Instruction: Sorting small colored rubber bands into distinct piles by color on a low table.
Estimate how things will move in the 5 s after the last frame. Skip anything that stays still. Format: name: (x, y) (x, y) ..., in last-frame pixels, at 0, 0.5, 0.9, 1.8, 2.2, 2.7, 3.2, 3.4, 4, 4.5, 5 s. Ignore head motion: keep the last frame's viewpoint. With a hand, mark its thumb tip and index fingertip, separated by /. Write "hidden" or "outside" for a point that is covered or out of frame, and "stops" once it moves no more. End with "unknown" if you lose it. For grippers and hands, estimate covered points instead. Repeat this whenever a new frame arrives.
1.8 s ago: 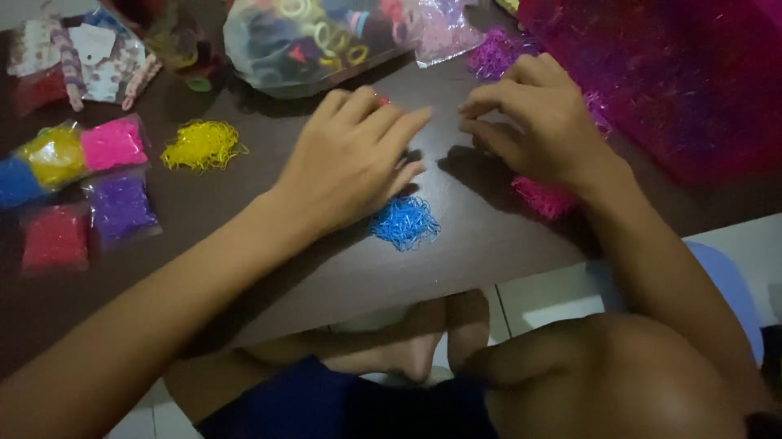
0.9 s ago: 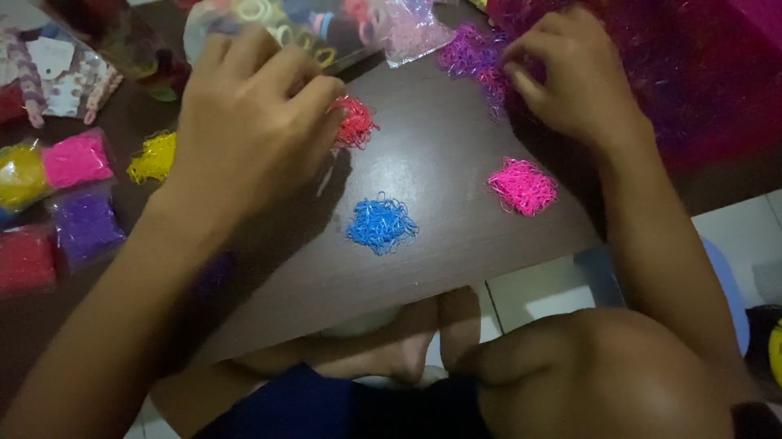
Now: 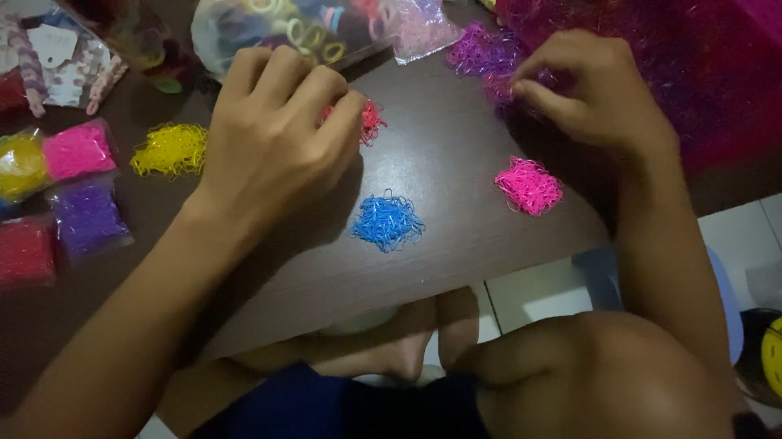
small pink rubber band: (512, 89) (519, 164) hidden hidden hidden hidden hidden hidden hidden hidden hidden
small blue rubber band: hidden hidden hidden hidden hidden hidden (477, 136) (413, 183) (382, 209) hidden hidden
left hand: (354, 80)/(340, 99) (349, 85)/(339, 101) (354, 91)/(340, 101) (347, 93)/(334, 105) (351, 92)/(336, 107) (357, 92)/(340, 102) (388, 151)/(386, 129) (406, 191)/(405, 167) (368, 209)/(377, 201) (371, 185)/(379, 170) (372, 173)/(375, 161)
right hand: (520, 91)/(518, 83) (542, 174)/(519, 164) (567, 57)/(565, 42) (556, 114)/(556, 97) (560, 95)/(555, 81) (557, 90)/(559, 77) (491, 136)/(490, 130) (432, 190)/(427, 178) (508, 92)/(502, 78) (516, 102)/(512, 86) (515, 88)/(519, 80)

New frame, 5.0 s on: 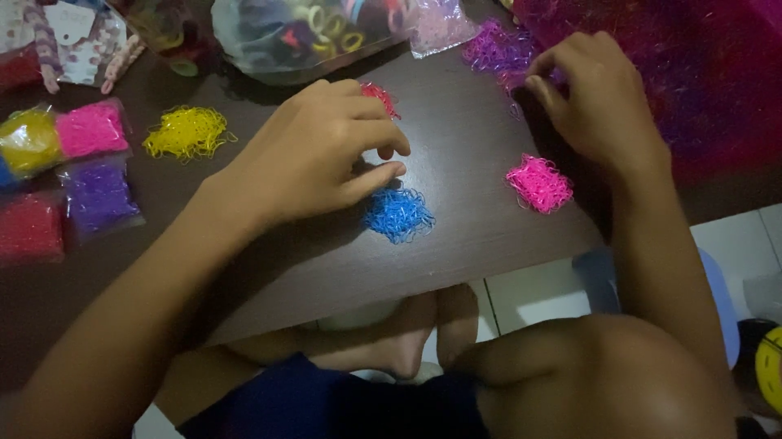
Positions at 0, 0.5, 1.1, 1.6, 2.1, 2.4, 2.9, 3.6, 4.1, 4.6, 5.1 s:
small purple rubber band: hidden (487, 100) (435, 130) (406, 125) (243, 140) (224, 233) hidden hidden hidden hidden hidden
left hand: (393, 163)/(397, 151) (408, 159)/(412, 126) (418, 134)/(420, 127) (392, 125)/(395, 118) (224, 153)/(224, 146) (215, 242)/(213, 230) (211, 244)/(197, 229) (190, 242)/(176, 238) (181, 243)/(169, 240) (271, 266)/(275, 255) (440, 379)/(448, 376)
right hand: (533, 86)/(538, 78) (490, 99)/(492, 96) (448, 117)/(451, 115) (489, 84)/(490, 83) (545, 66)/(544, 58) (538, 72)/(539, 62) (644, 102)/(624, 89) (648, 134)/(632, 119) (664, 137)/(638, 117) (701, 142)/(697, 119) (653, 95)/(654, 61)

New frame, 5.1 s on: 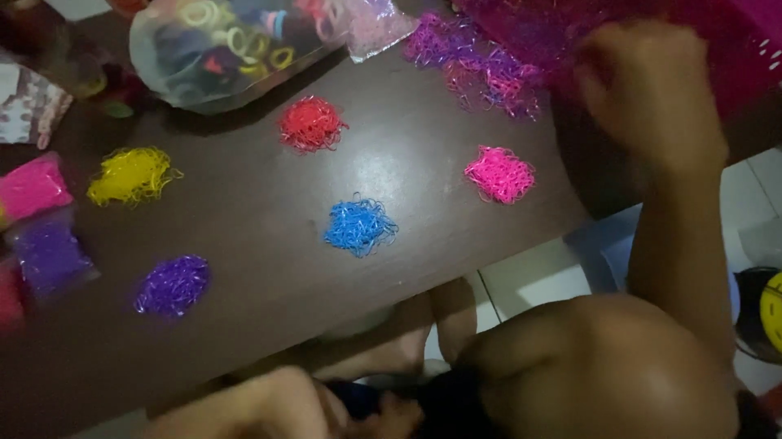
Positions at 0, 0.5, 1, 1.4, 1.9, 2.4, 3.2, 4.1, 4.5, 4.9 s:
small thin rubber band: hidden hidden hidden hidden hidden hidden hidden hidden (526, 105) (471, 131)
left hand: (400, 394)/(408, 390) (424, 345)/(410, 342) (416, 349)/(410, 346) (415, 345)/(410, 341) (411, 345)/(406, 343) (414, 350)/(411, 344) (404, 261)/(414, 244) (349, 204)/(318, 167) (344, 193)/(314, 154) (333, 183)/(322, 156)
right hand: (592, 74)/(586, 40) (569, 21)/outside (534, 102)/(517, 79) (567, 92)/(544, 64) (683, 131)/(669, 114) (624, 94)/(623, 64) (593, 114)/(593, 96) (583, 113)/(599, 106) (544, 111)/(545, 103) (474, 138)/(475, 130)

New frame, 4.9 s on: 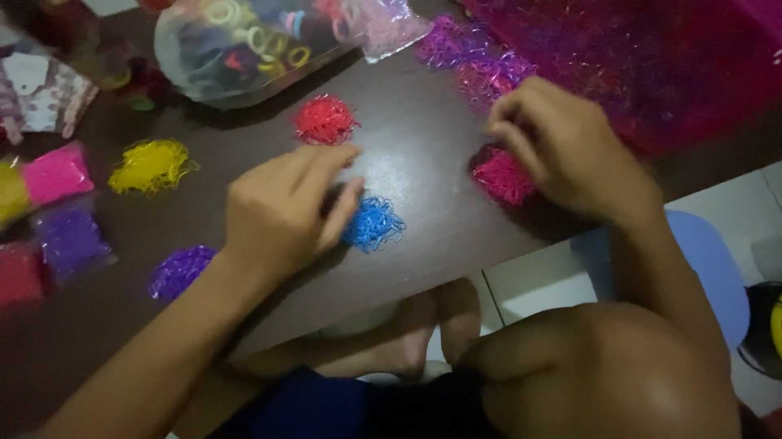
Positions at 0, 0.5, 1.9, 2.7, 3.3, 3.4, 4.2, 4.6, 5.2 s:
small thin rubber band: (491, 127) (387, 199) hidden hidden hidden hidden hidden hidden hidden
left hand: (355, 173)/(347, 145) (371, 199)/(368, 195) (248, 104)/(248, 94) (253, 109)/(251, 106) (368, 180)/(372, 165) (373, 185)/(382, 168) (338, 156)/(321, 103) (343, 159)/(328, 114) (338, 151)/(329, 114)
right hand: (494, 134)/(496, 126) (399, 198)/(397, 191) (556, 98)/(529, 88) (549, 113)/(533, 101) (420, 134)/(423, 135) (406, 143)/(409, 144) (522, 61)/(526, 56) (542, 122)/(529, 103) (532, 111)/(528, 80)

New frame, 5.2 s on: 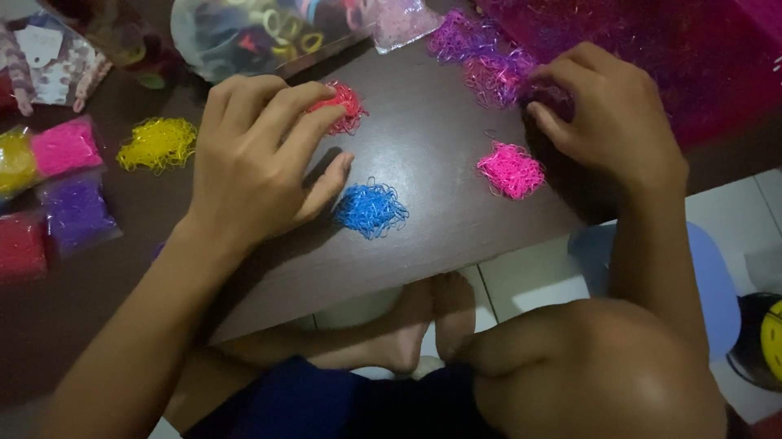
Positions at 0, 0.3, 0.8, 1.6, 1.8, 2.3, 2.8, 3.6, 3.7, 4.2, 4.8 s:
left hand: (346, 139)/(339, 100) (345, 138)/(339, 99) (346, 141)/(339, 102) (347, 143)/(340, 105) (344, 142)/(337, 105) (344, 142)/(337, 103) (338, 137)/(328, 100) (335, 135)/(324, 100) stops
right hand: (540, 107)/(538, 76) (515, 121)/(498, 113) (537, 97)/(516, 84) (533, 93)/(517, 78) (512, 81)/(502, 64) (508, 69)/(513, 56) (510, 77)/(512, 68) (525, 113)/(510, 104) (538, 93)/(516, 85) (494, 182)/(493, 134) (562, 126)/(527, 111)

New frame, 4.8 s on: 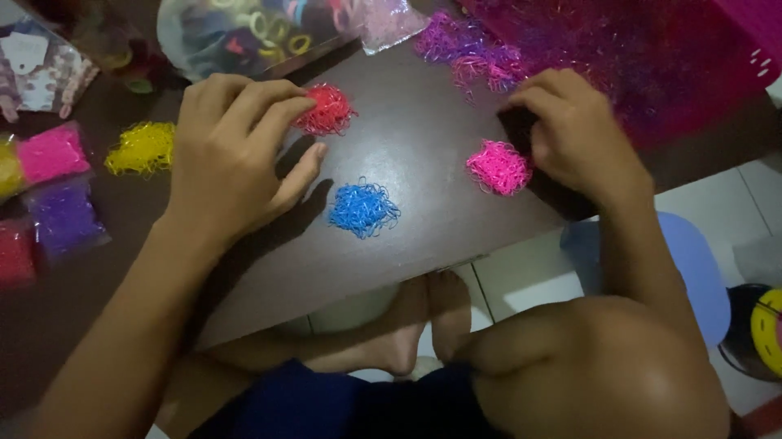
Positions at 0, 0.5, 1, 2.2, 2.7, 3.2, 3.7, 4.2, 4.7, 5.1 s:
left hand: (316, 133)/(305, 94) (321, 135)/(308, 97) (374, 243)/(394, 199) (329, 169)/(316, 121) (332, 168)/(319, 122) stops
right hand: (547, 120)/(512, 107) (517, 127)/(484, 102) (536, 48)/(506, 22) (551, 76)/(522, 55) (519, 88)/(515, 66) (513, 79)/(514, 64) (506, 90)/(506, 73) (496, 76)/(494, 59) (491, 84)/(484, 70) (481, 86)/(476, 74)

